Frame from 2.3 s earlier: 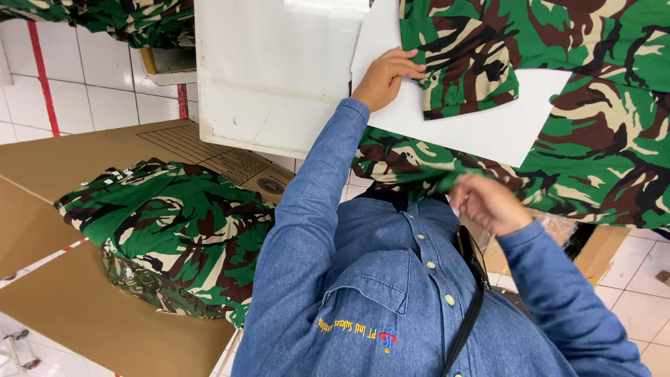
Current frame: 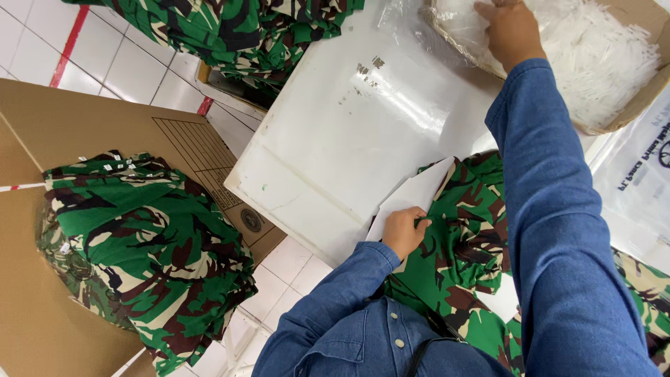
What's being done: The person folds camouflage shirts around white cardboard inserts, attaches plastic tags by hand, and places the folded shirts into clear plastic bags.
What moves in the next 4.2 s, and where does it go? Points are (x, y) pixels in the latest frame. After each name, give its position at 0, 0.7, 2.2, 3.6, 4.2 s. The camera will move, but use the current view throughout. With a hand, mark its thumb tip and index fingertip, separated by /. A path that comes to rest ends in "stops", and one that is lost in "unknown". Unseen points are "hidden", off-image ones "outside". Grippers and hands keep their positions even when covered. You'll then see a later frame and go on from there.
camouflage T-shirt: (466, 257) (461, 280) (481, 276) (524, 311) (529, 312)
white cardboard insert: (419, 199) (413, 198) (414, 203) (446, 223) (446, 223)
left hand: (432, 222)/(429, 217) (430, 224)/(427, 217) (363, 234)/(366, 224) (519, 277)/(530, 273) (534, 323)/(543, 301)
right hand: (486, 27)/outside (427, 230)/(430, 202) (521, 267)/(521, 262) (664, 366)/(666, 367) (619, 359)/(658, 347)

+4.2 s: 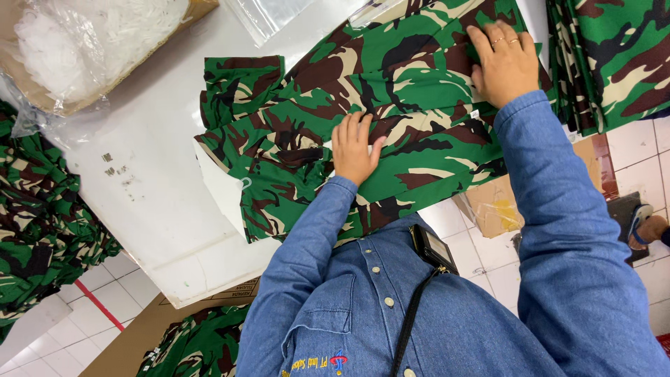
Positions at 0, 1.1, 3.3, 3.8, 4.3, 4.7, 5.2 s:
camouflage T-shirt: (377, 136) (295, 179) (304, 173) (294, 178) (295, 181) (295, 178) (296, 168)
white cardboard insert: (222, 186) (216, 184) (256, 109) (258, 96) (262, 96) (264, 91) (249, 106)
left hand: (386, 139)/(371, 119) (279, 218)/(287, 229) (240, 146)/(232, 140) (232, 135)/(230, 140) (233, 140)/(232, 143) (238, 135)/(236, 135) (213, 149)/(211, 146)
right hand: (474, 68)/(469, 26) (260, 120)/(267, 96) unknown

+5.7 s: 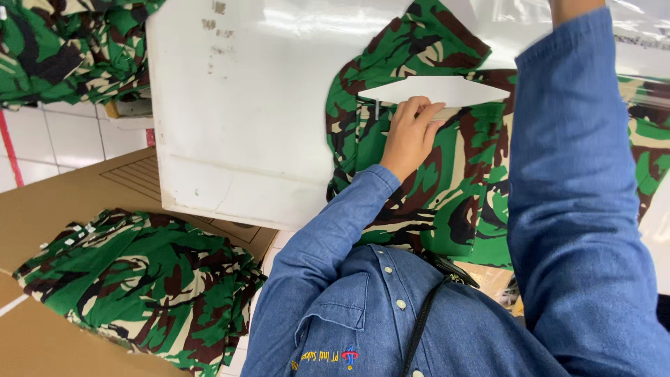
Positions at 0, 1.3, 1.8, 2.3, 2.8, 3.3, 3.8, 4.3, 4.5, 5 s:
camouflage T-shirt: (429, 183) (415, 181) (416, 181) (420, 181) (406, 178) (307, 144) (213, 145) stops
white cardboard insert: (433, 90) (411, 93) (410, 92) (413, 91) (418, 88) (320, 68) (202, 45) stops
camouflage T-shirt: (497, 157) (497, 157) (497, 157) (497, 157) (497, 157) (497, 157) (477, 177) (478, 169) (461, 172) (458, 172)
small clear plastic clip: (377, 112) (377, 112) (377, 112) (377, 112) (361, 112) (262, 90) (153, 66) stops
small clear plastic clip: hidden (475, 105) (471, 99) (471, 102) (461, 109) (361, 90) (249, 68) stops
left hand: (441, 123)/(441, 107) (479, 110)/(478, 109) (475, 110)/(477, 111) (481, 106)/(484, 105) (331, 167)/(333, 156) (188, 262)/(185, 252) (349, 156)/(315, 139) (303, 159)/(292, 138) (305, 169)/(289, 171) (303, 188)/(295, 207)
right hand: (517, 3)/outside (495, 102)/(493, 93) (486, 101)/(485, 94) (482, 106)/(481, 103) (447, 180)/(470, 167) (350, 128)/(359, 113) (555, 160)/(570, 142) (666, 124)/outside outside outside

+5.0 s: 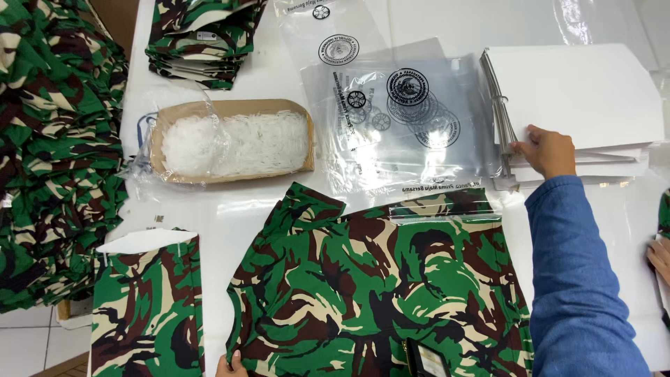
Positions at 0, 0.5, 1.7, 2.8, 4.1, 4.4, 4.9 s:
camouflage T-shirt: (377, 293) (381, 294) (335, 287) (318, 238) (360, 271) (334, 278) (366, 303)
white cardboard insert: (574, 96) (563, 86) (409, 280) (296, 303) (299, 310) (318, 332) (321, 351)
left hand: (243, 343)/(235, 365) (244, 376)/outside (271, 235)/(260, 245) (279, 313)/(253, 298) (288, 306)/(256, 289) (289, 312)/(269, 290) (272, 323)/(279, 326)
right hand: (510, 142)/(524, 132) (565, 128)/(553, 116) (444, 289)/(461, 304) (313, 254)/(318, 253) (306, 235)/(304, 234) (305, 354)/(300, 334) outside

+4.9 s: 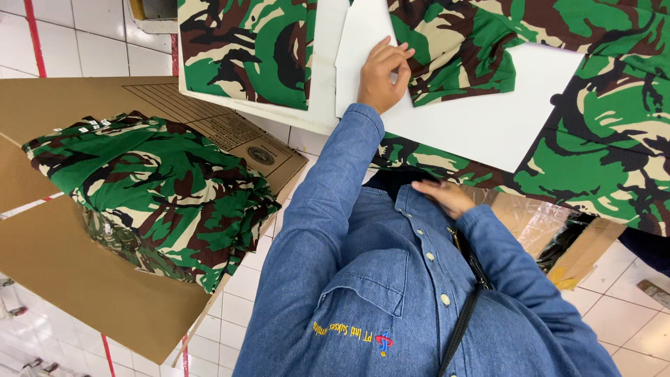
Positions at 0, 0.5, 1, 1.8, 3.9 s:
camouflage T-shirt: (555, 73) (543, 72) (519, 60) (501, 58) (468, 32)
white cardboard insert: (461, 115) (455, 119) (458, 93) (371, 48) (371, 33)
left hand: (407, 59)/(414, 66) (405, 63)/(412, 74) (413, 65)/(419, 73) (410, 67)/(410, 81) (404, 54)/(400, 54)
right hand: (415, 187)/(418, 185) (412, 173)/(416, 163) (488, 105)/(478, 118) (444, 93)/(448, 92) unknown

